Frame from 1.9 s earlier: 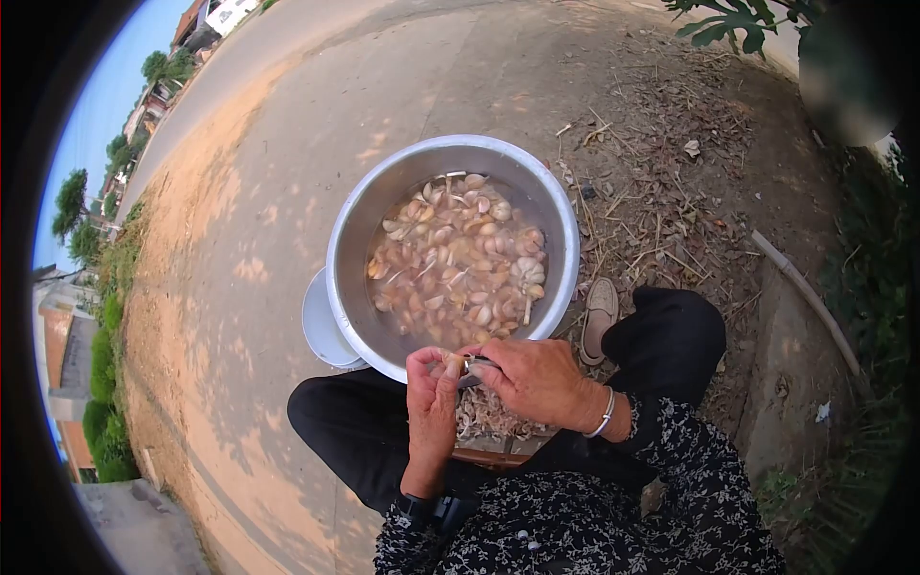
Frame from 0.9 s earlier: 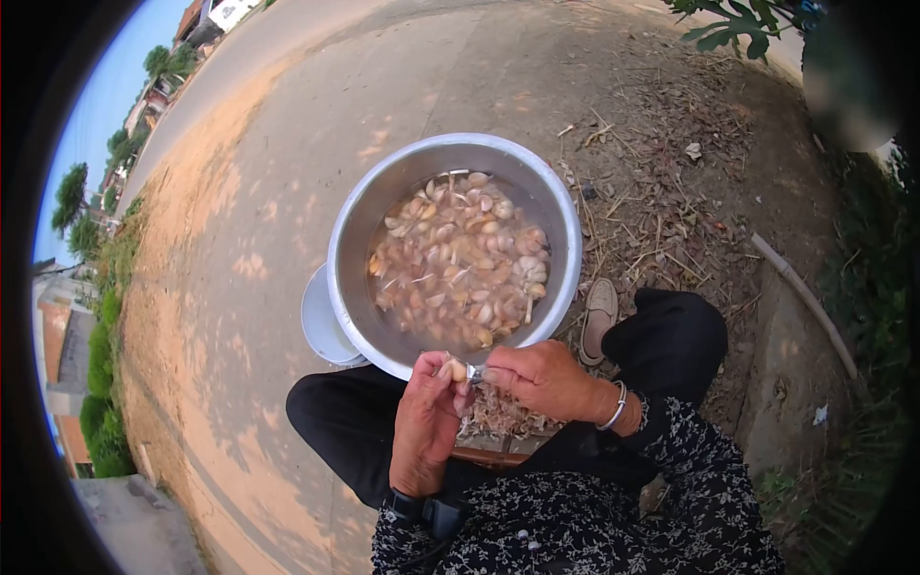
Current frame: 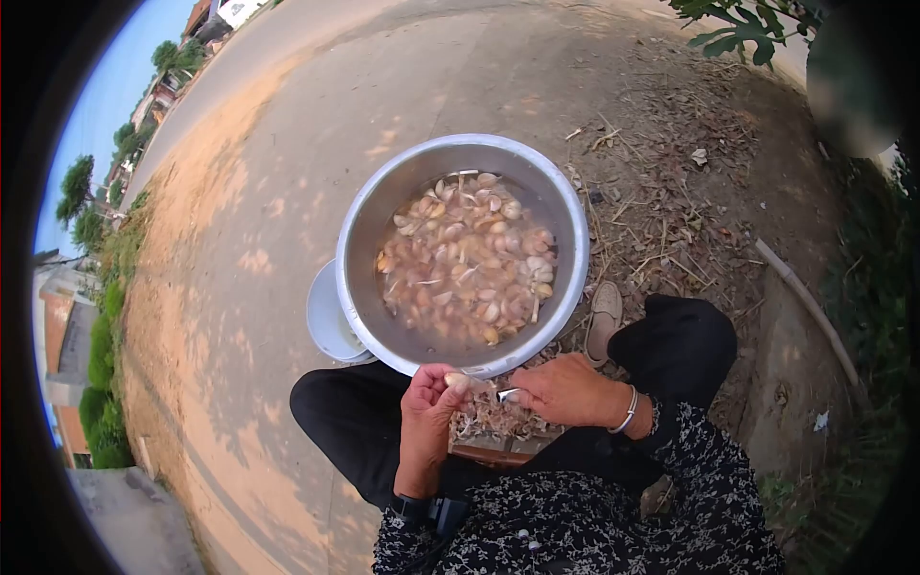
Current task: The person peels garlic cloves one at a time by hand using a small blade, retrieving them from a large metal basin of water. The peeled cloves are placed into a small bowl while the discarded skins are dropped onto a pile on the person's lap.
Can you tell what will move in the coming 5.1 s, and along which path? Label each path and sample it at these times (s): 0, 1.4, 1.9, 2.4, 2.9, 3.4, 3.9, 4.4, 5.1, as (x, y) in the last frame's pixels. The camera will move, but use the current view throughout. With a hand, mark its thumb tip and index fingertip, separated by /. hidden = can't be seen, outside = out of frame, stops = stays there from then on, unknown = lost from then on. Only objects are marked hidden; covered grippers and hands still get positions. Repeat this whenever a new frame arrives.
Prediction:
small metal peeling blade: (506, 394) (480, 397) (483, 398) (506, 422) (519, 405) (512, 353) (495, 356) (490, 356) (489, 378)
garlic clove: (457, 381) (459, 399) (473, 396) (358, 367) hidden hidden hidden hidden hidden
garlic clove: hidden hidden hidden hidden hidden (475, 331) (463, 350) (469, 352) (476, 374)
left hand: (457, 377)/(454, 369) (465, 405)/(454, 392) (464, 387)/(480, 383) (337, 361)/(373, 354) (485, 330)/(487, 323) (484, 337)/(495, 333) (452, 349)/(479, 333) (457, 344)/(465, 339) (468, 351)/(469, 370)
right hand: (516, 397)/(525, 389) (494, 401)/(501, 392) (496, 398)/(502, 393) (515, 420)/(520, 423) (524, 413)/(540, 399) (518, 368)/(533, 356) (499, 369)/(515, 353) (493, 373)/(514, 362) (503, 384)/(516, 377)

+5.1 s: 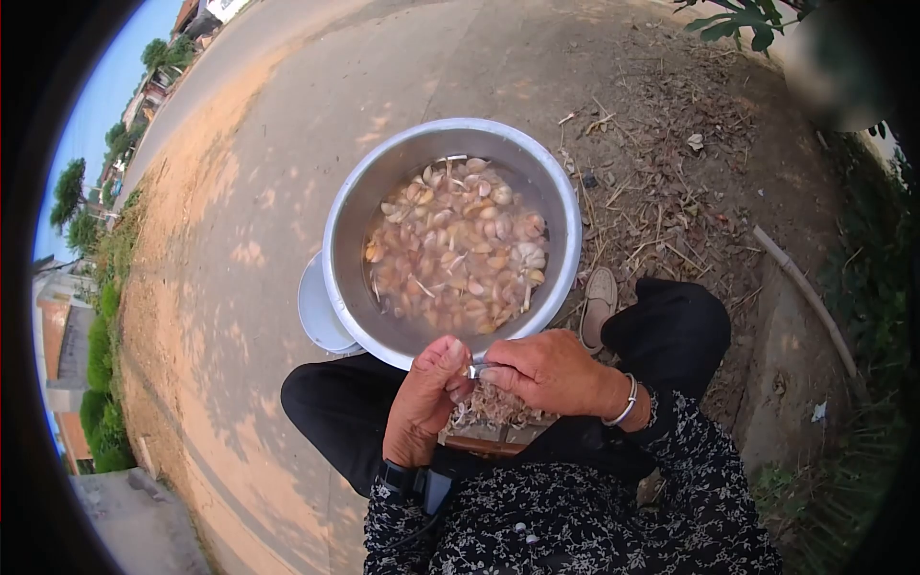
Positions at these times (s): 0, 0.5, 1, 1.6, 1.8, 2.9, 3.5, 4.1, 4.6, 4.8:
small metal peeling blade: (477, 369) (487, 360) (473, 373) (480, 369) (491, 353) (488, 360) (470, 374) (472, 374) stops
garlic clove: (464, 365) (463, 383) (448, 371) (457, 382) (443, 383) (444, 388) (449, 376) stops
left hand: (455, 342)/(457, 361) (451, 365)/(466, 389) (435, 364)/(453, 354) (445, 376)/(461, 370) (438, 375)/(453, 367) (438, 388)/(445, 374) (447, 377)/(451, 359) (453, 379)/(451, 364) (450, 375)/(464, 357) (433, 366)/(460, 360)

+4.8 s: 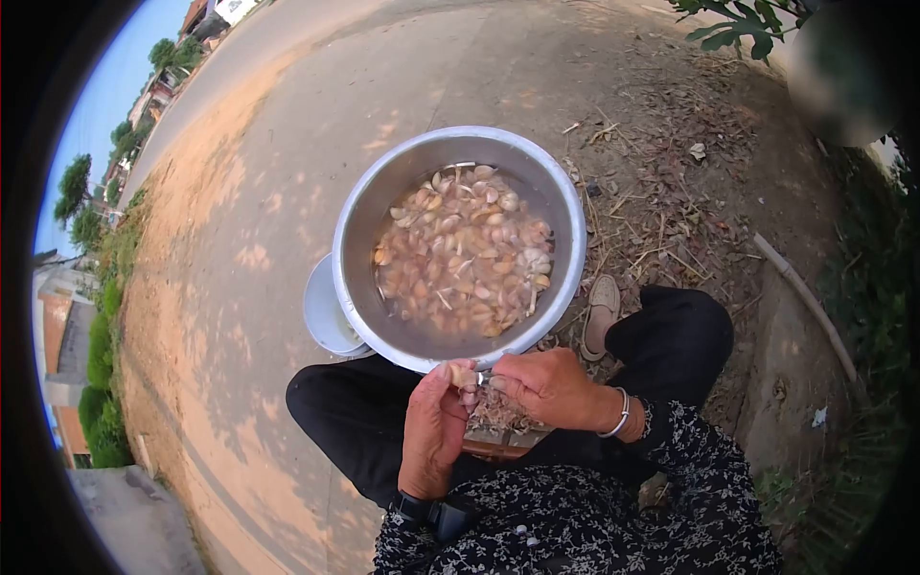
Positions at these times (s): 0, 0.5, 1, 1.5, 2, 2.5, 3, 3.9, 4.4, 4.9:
small metal peeling blade: (484, 377) (481, 380) (490, 380) (482, 388) (476, 398) (488, 384) (480, 380) (490, 425) (477, 415) (494, 386)
garlic clove: (461, 375) (459, 378) (470, 384) (447, 384) (460, 390) (448, 390) (462, 388) (457, 386) (458, 389) (325, 327)
left hand: (441, 365)/(468, 361) (462, 385)/(460, 364) (467, 397)/(468, 381) (435, 384)/(441, 380) (452, 389)/(456, 385) (437, 396)/(446, 377) (461, 393)/(454, 381) (441, 389)/(463, 370) (451, 385)/(465, 374) (321, 333)/(315, 324)
right hand: (497, 384)/(507, 377) (493, 388)/(506, 378) (504, 384)/(516, 379) (494, 396)/(503, 382) (488, 403)/(491, 397) (499, 387)/(497, 394) (492, 389)/(507, 380) (506, 427)/(510, 417) (492, 423)/(500, 407) (504, 401)/(508, 385)

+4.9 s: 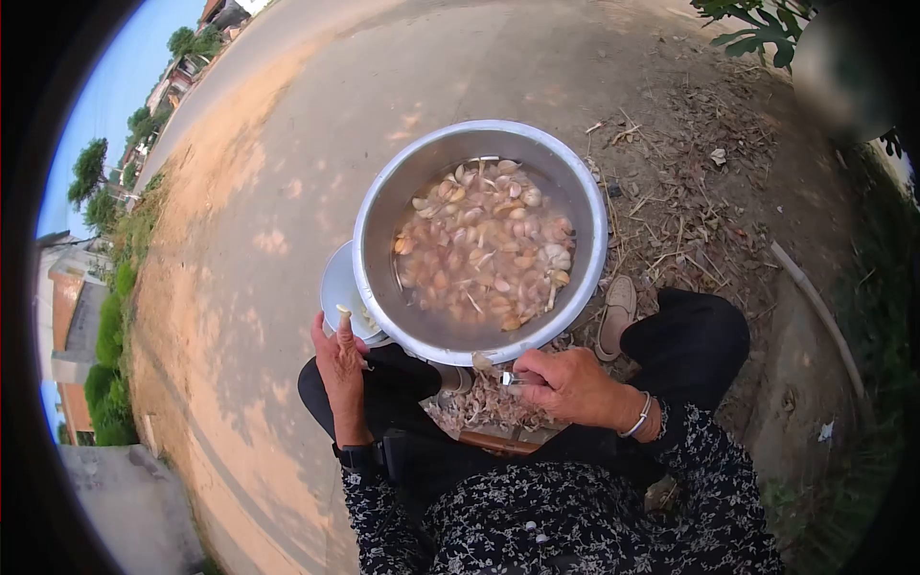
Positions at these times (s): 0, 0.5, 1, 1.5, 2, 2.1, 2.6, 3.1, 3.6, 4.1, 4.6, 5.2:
small metal peeling blade: (510, 378) (545, 366) (535, 351) (515, 346) (515, 367) (514, 366) (513, 361) (514, 367) (512, 386) (513, 398) (509, 382) (510, 385)
garlic clove: hidden hidden (476, 317) (489, 355) (492, 374) (489, 371) (485, 365) (493, 379) (494, 391) (497, 403) (492, 385) (490, 382)
left hand: (339, 318)/(333, 309) (481, 317)/(479, 315) (481, 316)/(479, 303) (491, 360)/(485, 336) (496, 381)/(493, 356) (489, 380)/(489, 360) (485, 367)/(489, 349) (497, 380)/(503, 356) (499, 391)/(508, 377) (500, 401)/(515, 394) (486, 379)/(503, 373) (495, 394)/(489, 371)
right hand: (520, 394)/(524, 378) (558, 377)/(565, 359) (544, 366)/(555, 346) (527, 349)/(533, 342) (524, 373)/(537, 361) (523, 375)/(536, 360) (522, 373)/(535, 359) (519, 383)/(533, 371) (524, 394)/(537, 384) (529, 402)/(533, 397) (523, 386)/(531, 383) (523, 392)/(538, 383)

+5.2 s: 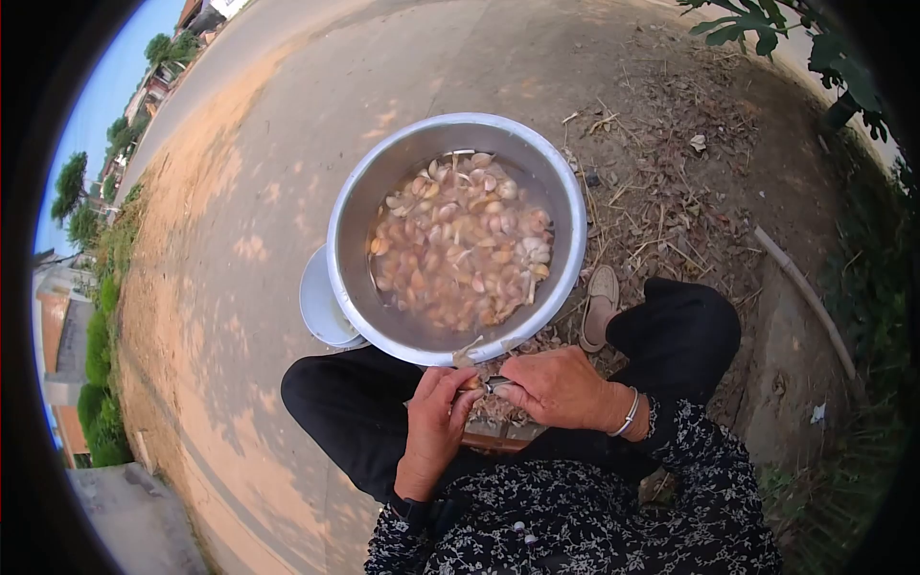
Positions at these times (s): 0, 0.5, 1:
garlic clove: (471, 382) (478, 391) (454, 392)
left hand: (478, 395)/(470, 372) (481, 404)/(482, 383) (445, 391)/(462, 379)

